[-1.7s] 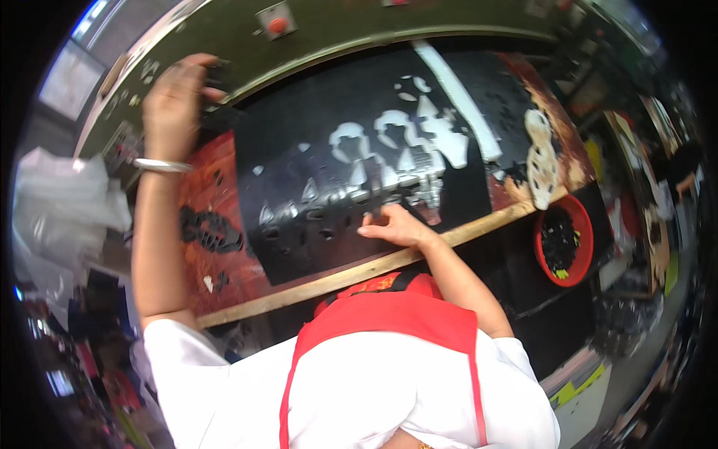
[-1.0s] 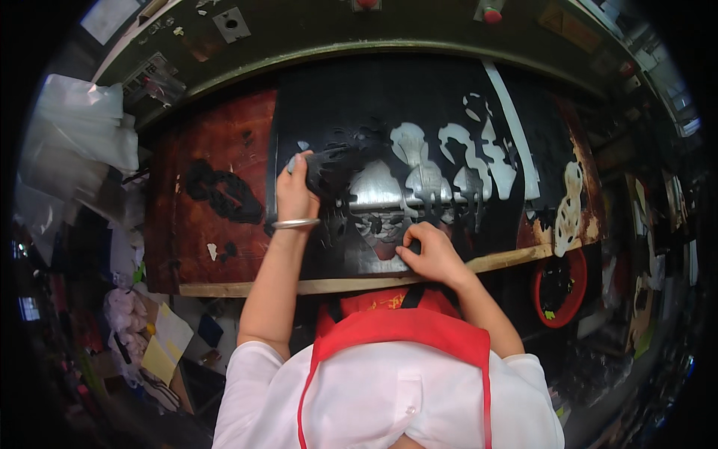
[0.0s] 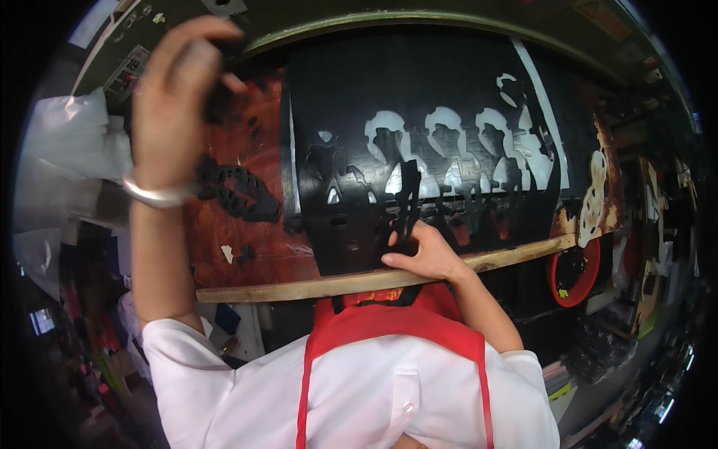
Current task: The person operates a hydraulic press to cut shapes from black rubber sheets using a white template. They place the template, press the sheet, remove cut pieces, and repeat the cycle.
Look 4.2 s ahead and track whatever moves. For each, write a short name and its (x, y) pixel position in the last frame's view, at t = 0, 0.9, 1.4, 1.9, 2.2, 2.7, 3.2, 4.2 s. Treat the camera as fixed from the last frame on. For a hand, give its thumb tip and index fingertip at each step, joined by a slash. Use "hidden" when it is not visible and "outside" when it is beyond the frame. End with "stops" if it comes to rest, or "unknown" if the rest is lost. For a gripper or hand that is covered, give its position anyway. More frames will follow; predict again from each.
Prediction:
large black rubber sheet: (417, 152) (408, 137) (413, 137) (416, 133) (416, 139) (420, 132) (409, 130) (421, 136)
bunch of black rubber cutouts: (222, 84) (332, 194) (332, 189) (304, 161) (331, 182) (177, 145) (136, 152) (229, 181)
left hand: (206, 58)/(226, 45) (329, 192)/(344, 188) (326, 172)/(336, 168) (283, 125)/(291, 125) (340, 184)/(347, 179) (69, 146)/(94, 119) (93, 133)/(98, 133) (334, 232)/(314, 215)
right hand: (388, 254)/(395, 241) (368, 241)/(390, 237) (383, 221)/(389, 232) (386, 230)/(391, 241) (344, 206)/(365, 217) (400, 229)/(403, 239) (413, 246)/(427, 251) (554, 197)/(559, 195)

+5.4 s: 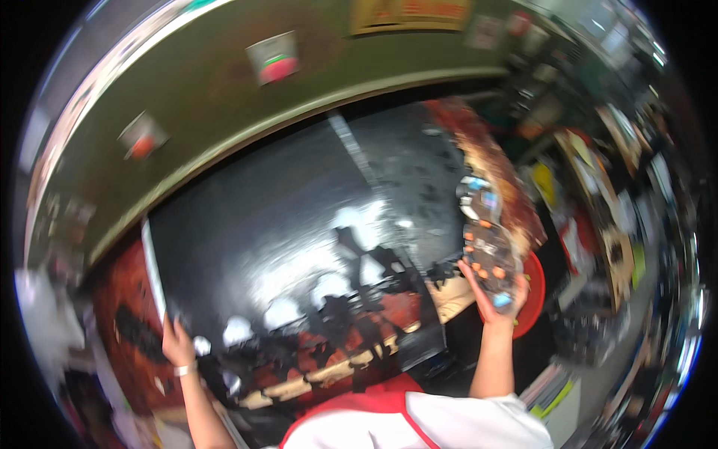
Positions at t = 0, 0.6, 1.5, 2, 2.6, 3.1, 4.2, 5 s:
white shoe-shaped cutting die: (486, 244) (352, 269) (105, 256) (105, 256) (105, 256) (139, 284) (192, 221) (211, 217)
large black rubber sheet: (280, 247) (233, 260) (208, 251) (218, 214) (213, 224) (234, 243) (233, 244) (235, 215)
red-brown wooden sliding board: (309, 269) (309, 269) (256, 268) (219, 241) (219, 241) (226, 263) (269, 254) (269, 254)
left hand: (175, 319)/(165, 310) (189, 316)/(173, 308) (167, 300)/(160, 288) (172, 272)/(176, 285) (180, 277)/(185, 287) (180, 277)/(176, 269) (169, 279)/(162, 268) (166, 274)/(171, 282)
right hand: (522, 276)/(494, 244) (435, 289)/(422, 233) (233, 199)/(256, 158) (280, 83)/(341, 56) (399, 153)/(411, 151) (203, 280)/(181, 238) (214, 248)/(210, 187) (363, 144)/(374, 148)

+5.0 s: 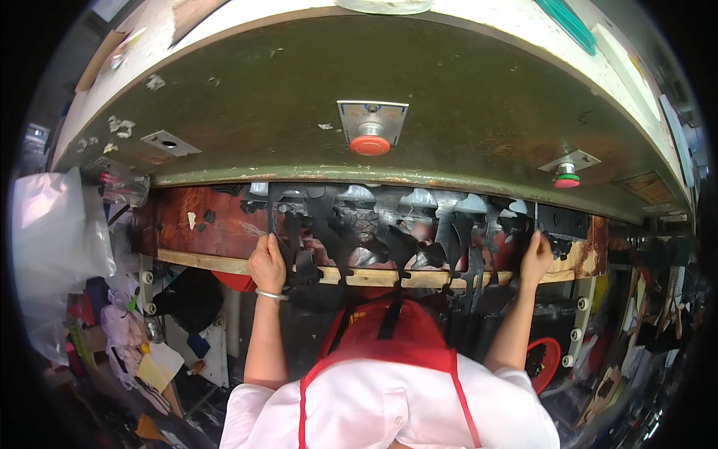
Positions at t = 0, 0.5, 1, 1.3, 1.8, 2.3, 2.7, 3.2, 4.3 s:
white shoe-shaped cutting die: (369, 211) (370, 204) (381, 248) (448, 277) (423, 221) (410, 210) (410, 210) (410, 210) (468, 234)
large black rubber sheet: (398, 224) (400, 241) (393, 267) (391, 270) (392, 260) (387, 227) (403, 231) (397, 277) (392, 258)
red-brown wooden sliding board: (381, 230) (378, 248) (351, 288) (343, 309) (362, 266) (390, 235) (390, 235) (424, 263) (387, 281)
left hand: (272, 235)/(271, 243) (265, 290)/(271, 294) (277, 338)/(277, 343) (280, 347)/(278, 349) (280, 333)/(278, 325) (266, 248)/(268, 246) (257, 232)/(255, 231) (240, 276)/(247, 271) (262, 330)/(270, 336)
right hand: (536, 228)/(536, 231) (547, 269)/(554, 263) (368, 323)/(405, 270) (426, 352)/(470, 310) (406, 271)/(442, 236) (546, 160)/(593, 177) (511, 228)/(519, 228) (521, 301)/(539, 298) (449, 286)/(489, 259)

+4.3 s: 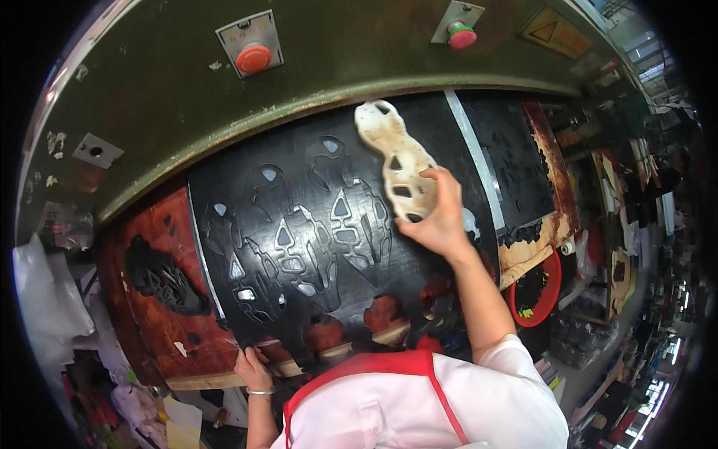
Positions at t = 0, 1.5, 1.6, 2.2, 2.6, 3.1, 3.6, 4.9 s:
white shoe-shaped cutting die: (401, 163) (383, 152) (383, 152) (466, 179) (476, 177) (428, 130) hidden (430, 170)
large black rubber sheet: (342, 224) (334, 200) (333, 202) (342, 243) (347, 237) (332, 219) (316, 206) (353, 215)
red-brown wooden sliding board: (337, 236) (345, 199) (345, 204) (356, 250) (356, 250) (350, 219) (362, 216) (362, 216)
left hand: (246, 346)/(257, 351) (210, 301)/(225, 309) (211, 305)/(226, 312) (253, 362)/(256, 357) (250, 360)/(257, 360) (229, 316)/(234, 318) (198, 247)/(200, 256) (209, 291)/(203, 283)
right hand: (402, 216)/(427, 170) (471, 204)/(477, 201) (468, 197)/(482, 184) (484, 232)/(498, 186) (477, 236)/(504, 194) (427, 152)/(460, 110) (424, 54)/(490, 42) (423, 224)/(446, 171)

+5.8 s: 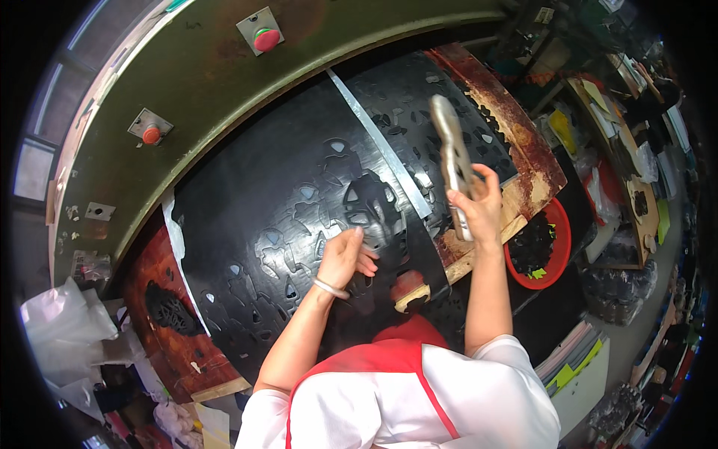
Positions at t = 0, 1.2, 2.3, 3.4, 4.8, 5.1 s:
white shoe-shaped cutting die: (453, 166) (483, 187) stops
large black rubber sheet: (297, 219) (306, 234) (300, 229) (300, 229) (266, 296) (245, 325)
bunch of black rubber cutouts: (368, 213) (192, 116) (352, 266) (317, 307) (112, 251) (183, 313)
left hand: (359, 231)/(364, 237) (162, 100)/(183, 89) (332, 268)/(346, 261) (345, 350)/(345, 336) (53, 248)/(62, 226) (180, 312)/(178, 300)
right hand: (448, 194)/(470, 168) (388, 231)/(393, 241) (340, 281)/(361, 286) (341, 309)/(324, 271) (322, 345)/(323, 328) (309, 342)/(293, 307)

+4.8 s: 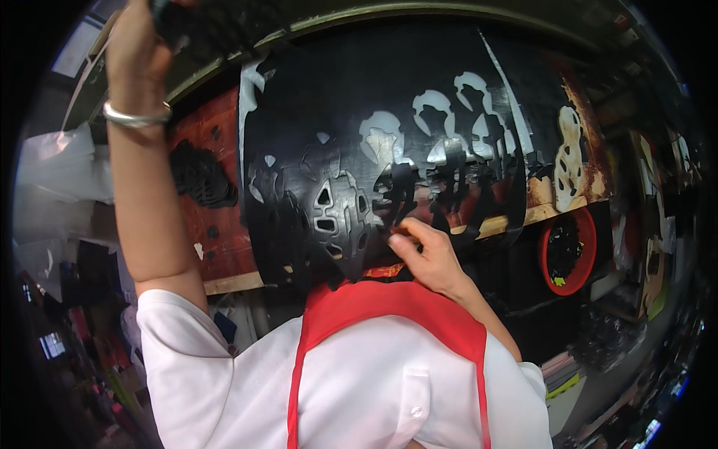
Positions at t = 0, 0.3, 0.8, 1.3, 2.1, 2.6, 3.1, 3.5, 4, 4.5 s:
large black rubber sheet: (381, 146) (358, 158) (342, 150) (359, 139) (348, 142) (326, 140) (349, 128) stops
bunch of black rubber cutouts: (202, 28) (268, 118) (324, 203) (314, 180) (276, 224) (262, 221) (273, 214) (278, 212) (282, 216) (282, 215)
left hand: outside (266, 113)/(273, 98) (313, 202)/(324, 198) (277, 148)/(296, 152) (300, 297)/(302, 281) (239, 229)/(255, 218) (282, 215)/(296, 205) (290, 219)/(299, 206) (292, 223)/(298, 211) (292, 225)/(297, 214)
right hand: (395, 244)/(397, 228) (367, 245)/(365, 198) (377, 236)/(382, 223) (365, 214)/(365, 233) (316, 261)/(308, 215) (299, 259)/(309, 249) (304, 220)/(320, 228) (310, 229)/(326, 235) (326, 239)/(322, 242) (328, 235)/(322, 242)

